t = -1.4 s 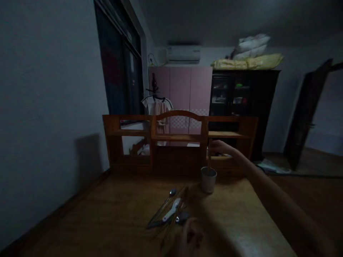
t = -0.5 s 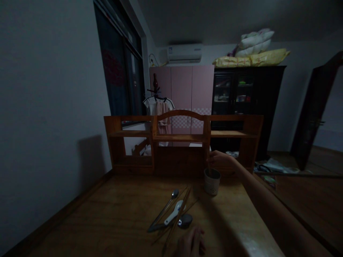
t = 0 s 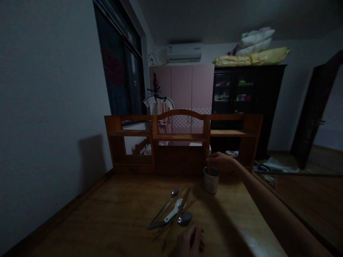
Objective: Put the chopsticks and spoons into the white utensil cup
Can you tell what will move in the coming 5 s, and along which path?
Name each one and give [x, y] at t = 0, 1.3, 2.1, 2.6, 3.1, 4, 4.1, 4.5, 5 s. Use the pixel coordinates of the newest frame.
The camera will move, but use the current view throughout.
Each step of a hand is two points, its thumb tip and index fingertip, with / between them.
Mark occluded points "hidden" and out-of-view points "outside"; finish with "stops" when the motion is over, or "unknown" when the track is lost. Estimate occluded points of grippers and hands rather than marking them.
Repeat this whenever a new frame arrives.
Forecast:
dark wooden chopstick pair: [177, 215] [176, 217] [177, 219] [166, 205] [152, 200] [147, 214] stops
single wooden chopstick: [170, 204] [170, 204] [170, 204] [170, 204] [170, 204] [170, 204] [170, 204] [167, 205] [157, 188]
single wooden chopstick: [176, 218] [176, 218] [176, 218] [176, 218] [176, 223] [181, 218] [183, 213] [190, 211] [189, 208]
left hand: [200, 226]/[205, 235] [164, 232]/[170, 226] [166, 227]/[172, 226] [150, 230]/[149, 232] [155, 233]/[155, 230] [140, 223]/[139, 220] [149, 214]/[149, 212] [166, 210]/[166, 210] [159, 202]/[159, 201]
right hand: [207, 159]/[211, 162] [197, 200]/[195, 204] [196, 204]/[195, 206] unknown

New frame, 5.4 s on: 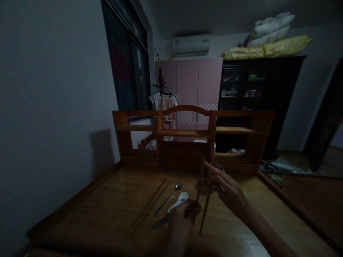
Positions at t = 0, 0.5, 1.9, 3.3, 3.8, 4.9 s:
single wooden chopstick: [199, 191] [208, 203] [212, 207] [210, 208] [231, 145] [220, 161]
single wooden chopstick: [206, 202] [211, 204] [214, 207] [212, 208] [232, 146] [222, 161]
left hand: [200, 207]/[201, 208] [214, 221]/[213, 220] [214, 235]/[215, 230] [214, 235]/[215, 231] [214, 230]/[213, 227] [210, 221]/[210, 227]
right hand: [216, 181]/[208, 183] [225, 185]/[216, 171] [212, 193]/[213, 194] [210, 198]/[212, 199] [233, 145]/[231, 145] [218, 157]/[221, 161]

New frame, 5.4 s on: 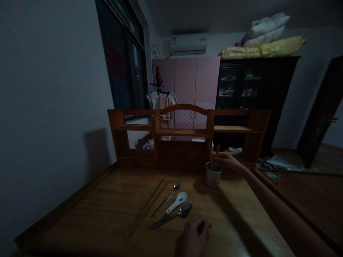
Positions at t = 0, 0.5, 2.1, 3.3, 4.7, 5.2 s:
dark wooden chopstick pair: [147, 205] [147, 205] [152, 199] [187, 181] [193, 196] [189, 196]
left hand: [208, 222]/[211, 229] [210, 222]/[211, 229] [149, 206]/[151, 201] [191, 188]/[189, 188] [202, 204]/[198, 202] [199, 202]/[195, 199]
right hand: [214, 159]/[215, 160] [215, 158]/[217, 162] [227, 193]/[222, 191] [225, 193]/[221, 192] [224, 197]/[220, 195] [223, 197]/[219, 195]

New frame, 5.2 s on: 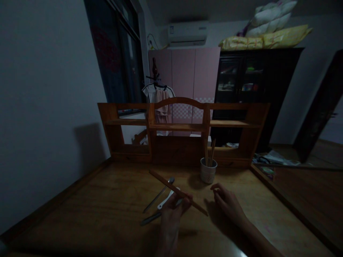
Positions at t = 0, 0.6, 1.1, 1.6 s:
dark wooden chopstick pair: [178, 193] [179, 196] [179, 193] [198, 197]
left hand: [190, 198]/[186, 195] [191, 204]/[190, 201] [189, 197]/[188, 194] [202, 205]/[205, 205]
right hand: [217, 192]/[213, 191] [216, 193]/[212, 192] [216, 195]/[211, 193] [202, 196]/[200, 193]

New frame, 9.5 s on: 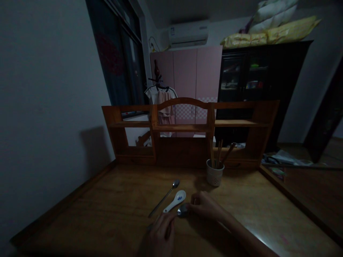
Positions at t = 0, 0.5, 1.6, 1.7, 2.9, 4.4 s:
large metal spoon: [172, 216] [179, 202] [190, 202] [189, 202] [189, 204] [192, 207]
left hand: [170, 221]/[177, 215] [172, 218]/[176, 211] [184, 219]/[184, 213] [185, 219]/[184, 212] [186, 217]/[186, 235] [192, 227]/[191, 237]
right hand: [188, 206]/[192, 208] [195, 185]/[196, 191] [200, 179]/[197, 179] [198, 181]/[196, 181] [196, 186]/[193, 185] [195, 188]/[194, 191]

